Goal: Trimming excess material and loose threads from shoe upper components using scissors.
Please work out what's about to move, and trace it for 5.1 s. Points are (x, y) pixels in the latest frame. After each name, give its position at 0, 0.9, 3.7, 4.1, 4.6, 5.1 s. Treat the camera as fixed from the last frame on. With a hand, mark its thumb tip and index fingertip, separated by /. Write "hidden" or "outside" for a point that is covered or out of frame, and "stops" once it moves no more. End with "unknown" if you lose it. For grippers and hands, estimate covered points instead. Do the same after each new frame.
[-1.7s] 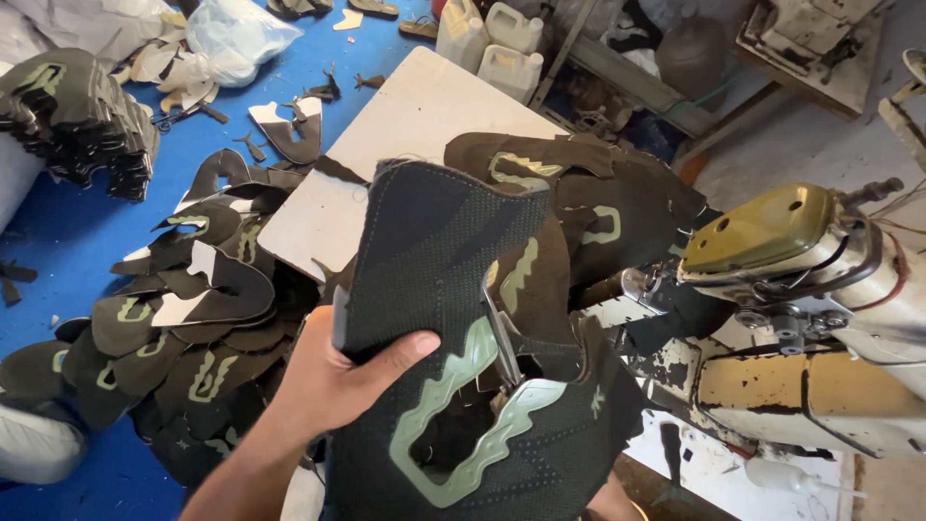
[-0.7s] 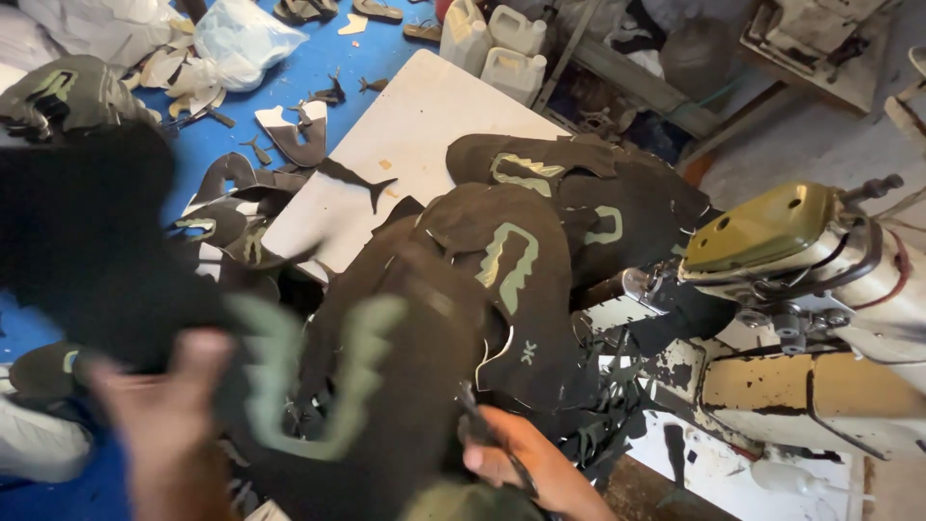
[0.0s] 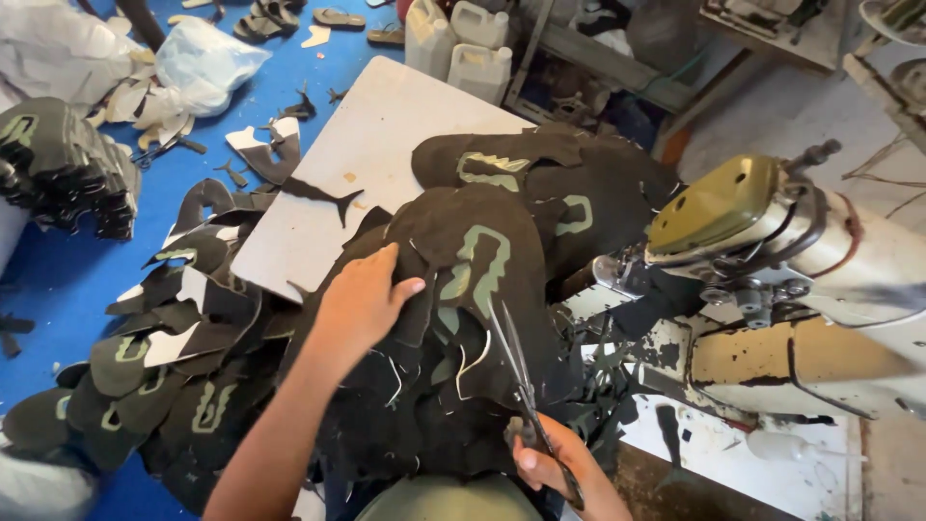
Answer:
metal scissors: (527, 401) (485, 376) (498, 380) (496, 391) (486, 414) (481, 410)
black shoe upper with green trim: (470, 275) (435, 268) (371, 306) (349, 292) (335, 279) (384, 298)
left hand: (415, 277)/(382, 240) (430, 328)/(427, 292) (423, 395)/(423, 367) (391, 374)/(392, 347) (354, 352)/(340, 309) (394, 373)/(396, 348)
right hand: (527, 448)/(517, 447) (487, 432)/(496, 428) outside/(434, 483) (479, 463)/(466, 423) (497, 498)/(470, 420) (494, 494)/(459, 431)

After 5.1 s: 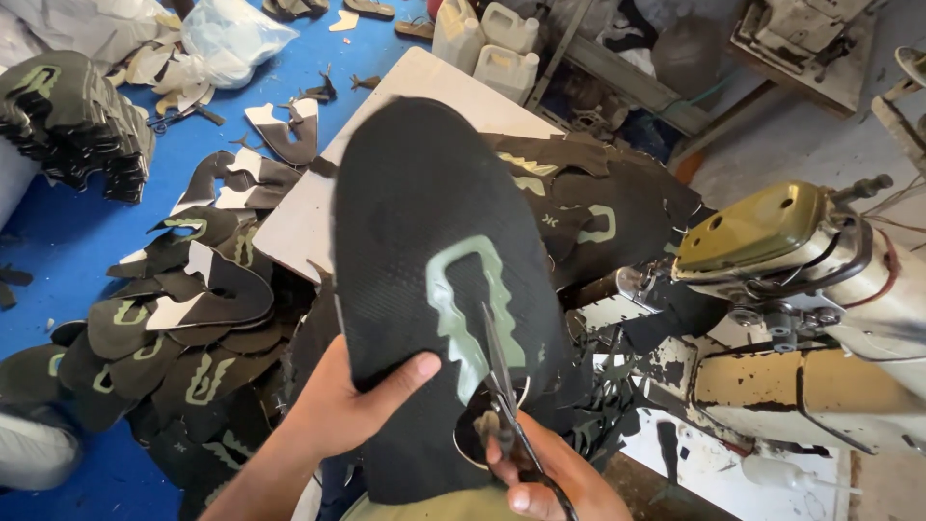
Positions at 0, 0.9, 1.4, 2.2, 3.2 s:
black shoe upper with green trim: (441, 282) (431, 286) (465, 299) (466, 307) (476, 331)
left hand: (424, 360)/(425, 335) (419, 352)/(422, 325) (431, 372)/(442, 343) (444, 377)/(442, 326) (451, 371)/(461, 320)
right hand: (520, 489)/(478, 424) (491, 461)/(499, 455) (491, 463)/(500, 462) (483, 450)/(455, 410) (489, 460)/(470, 419)

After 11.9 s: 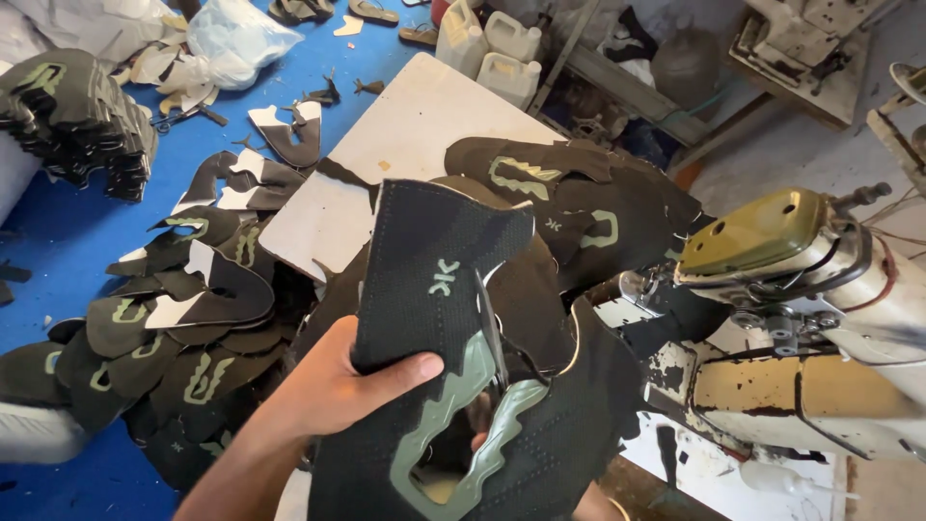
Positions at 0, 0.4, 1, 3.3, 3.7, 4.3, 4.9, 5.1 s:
metal scissors: hidden hidden (516, 402) (488, 337) (501, 358) (508, 386) (495, 406) (493, 409)
black shoe upper with green trim: (463, 391) (371, 360) (212, 279) stops
black shoe upper with green trim: (528, 297) (528, 297) (528, 297) (404, 262) (404, 277) (418, 286) (430, 282) (434, 292)
left hand: (431, 369)/(435, 359) (318, 350)/(299, 315) (296, 261)/(250, 241) (423, 337)/(425, 309) (424, 354)/(423, 328) (430, 368)/(430, 344) (406, 337)/(404, 304) (417, 351)/(418, 317)

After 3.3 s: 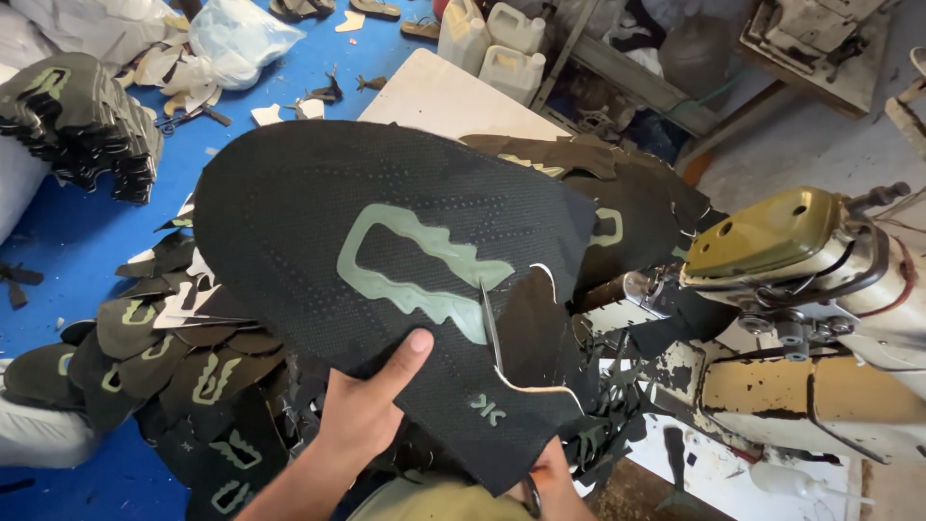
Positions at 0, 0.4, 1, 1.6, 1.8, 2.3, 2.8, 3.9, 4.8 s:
metal scissors: (493, 340) (506, 363) (514, 391) (500, 411) (499, 415) (497, 413) (501, 418) (501, 409) (512, 399)
black shoe upper with green trim: (405, 268) (405, 283) (420, 292) (433, 288) (437, 298) (468, 320) (477, 335) (478, 349) (474, 332)
left hand: (426, 344)/(428, 314) (426, 361)/(426, 334) (433, 375)/(433, 350) (408, 344)/(407, 310) (419, 359)/(421, 323) (424, 361)/(426, 328) (445, 377)/(451, 339) (447, 372)/(457, 323) (444, 360)/(453, 301)
right hand: (482, 461)/(490, 396) outside/(456, 452) (490, 439)/(474, 396) (501, 490)/(484, 447) (498, 492)/(478, 449) (493, 494)/(481, 462) (499, 498)/(483, 439) (493, 483)/(470, 427) (500, 456)/(484, 435)

